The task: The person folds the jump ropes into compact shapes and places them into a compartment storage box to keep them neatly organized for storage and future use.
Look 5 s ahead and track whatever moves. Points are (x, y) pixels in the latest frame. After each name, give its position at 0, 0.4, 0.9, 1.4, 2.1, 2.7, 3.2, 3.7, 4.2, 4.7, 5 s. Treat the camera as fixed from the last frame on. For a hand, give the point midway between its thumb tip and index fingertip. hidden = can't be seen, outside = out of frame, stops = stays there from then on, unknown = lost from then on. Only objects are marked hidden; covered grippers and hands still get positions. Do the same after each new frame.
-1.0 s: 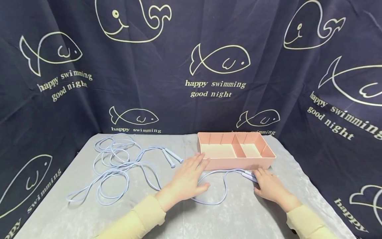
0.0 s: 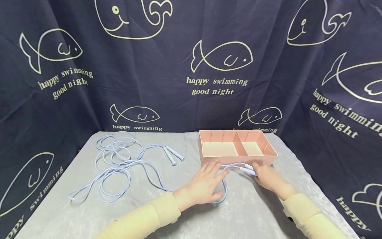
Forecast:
light blue jump rope: (233, 166) (230, 159) (224, 155) (214, 156) (212, 153) (211, 153) (210, 153) (208, 153) (207, 145) (210, 142) (210, 141)
left hand: (229, 182) (226, 175) (220, 157) (212, 149) (208, 152) (206, 161) (217, 156) (217, 155) (198, 168) (190, 171) (191, 168)
right hand: (261, 175) (258, 166) (244, 157) (232, 156) (228, 152) (232, 144) (225, 147) (225, 146) (239, 136) (248, 130) (244, 132)

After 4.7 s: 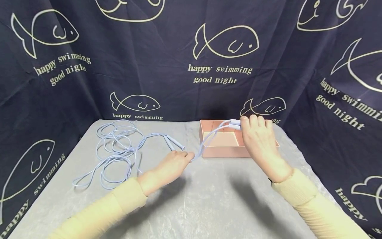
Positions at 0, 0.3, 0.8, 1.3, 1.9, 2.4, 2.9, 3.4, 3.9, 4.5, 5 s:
light blue jump rope: (212, 134) (212, 133) (209, 142) (210, 140) (212, 132) (215, 139) (217, 145) (212, 140) (210, 137) (210, 135) (217, 135)
left hand: (191, 162) (192, 159) (203, 148) (197, 167) (197, 148) (202, 165) (215, 163) (209, 146) (210, 151) (213, 150) (205, 148)
right hand: (252, 121) (248, 124) (236, 133) (250, 122) (263, 113) (251, 119) (226, 134) (238, 129) (244, 115) (245, 113) (248, 116)

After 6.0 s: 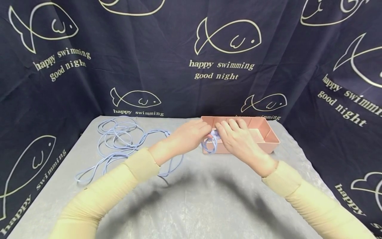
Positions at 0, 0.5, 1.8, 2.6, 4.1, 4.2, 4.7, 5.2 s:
light blue jump rope: (211, 140) (210, 140) (224, 129) (211, 141) (217, 129) (216, 137) (207, 150) (208, 143)
left hand: (213, 138) (210, 132) (202, 156) (203, 119) (211, 138) (211, 130) (201, 117) (202, 120)
right hand: (225, 128) (218, 134) (241, 116) (223, 135) (231, 122) (226, 128) (219, 142) (217, 137)

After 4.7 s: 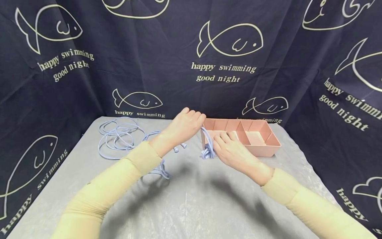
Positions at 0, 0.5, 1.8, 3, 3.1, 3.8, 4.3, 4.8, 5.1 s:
light blue jump rope: (208, 152) (209, 145) (213, 142) (208, 137) (210, 135) (216, 123) (210, 142) (198, 153) (199, 153)
left hand: (202, 119) (203, 122) (214, 126) (205, 138) (206, 143) (213, 143) (209, 133) (202, 121) (194, 118)
right hand: (220, 144) (218, 139) (221, 131) (220, 135) (223, 134) (229, 119) (218, 132) (211, 146) (211, 144)

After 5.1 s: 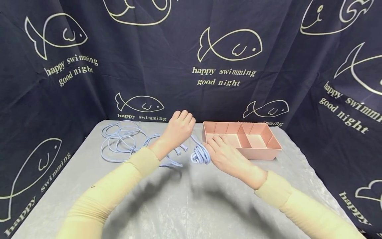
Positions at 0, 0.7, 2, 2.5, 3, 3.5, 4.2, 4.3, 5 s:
light blue jump rope: (200, 155) (213, 129) (213, 144) (200, 155) (203, 145) (204, 140) (212, 124) (213, 124) (203, 148)
left hand: (195, 120) (202, 141) (214, 133) (205, 120) (198, 126) (203, 142) (209, 157) (209, 154) (208, 129)
right hand: (211, 146) (222, 126) (221, 132) (211, 148) (212, 143) (215, 136) (224, 123) (225, 121) (214, 141)

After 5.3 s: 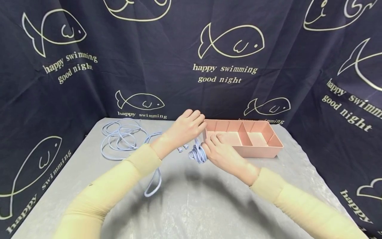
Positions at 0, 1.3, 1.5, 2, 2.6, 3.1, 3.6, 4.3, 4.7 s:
light blue jump rope: (198, 153) (214, 123) (215, 125) (214, 134) (201, 163) (209, 143) (214, 128) (216, 127) (218, 134)
left hand: (204, 122) (209, 148) (211, 147) (211, 129) (197, 121) (196, 129) (209, 150) (216, 156) (221, 142)
right hand: (211, 147) (228, 122) (230, 124) (225, 130) (213, 154) (220, 138) (225, 122) (232, 121) (228, 126)

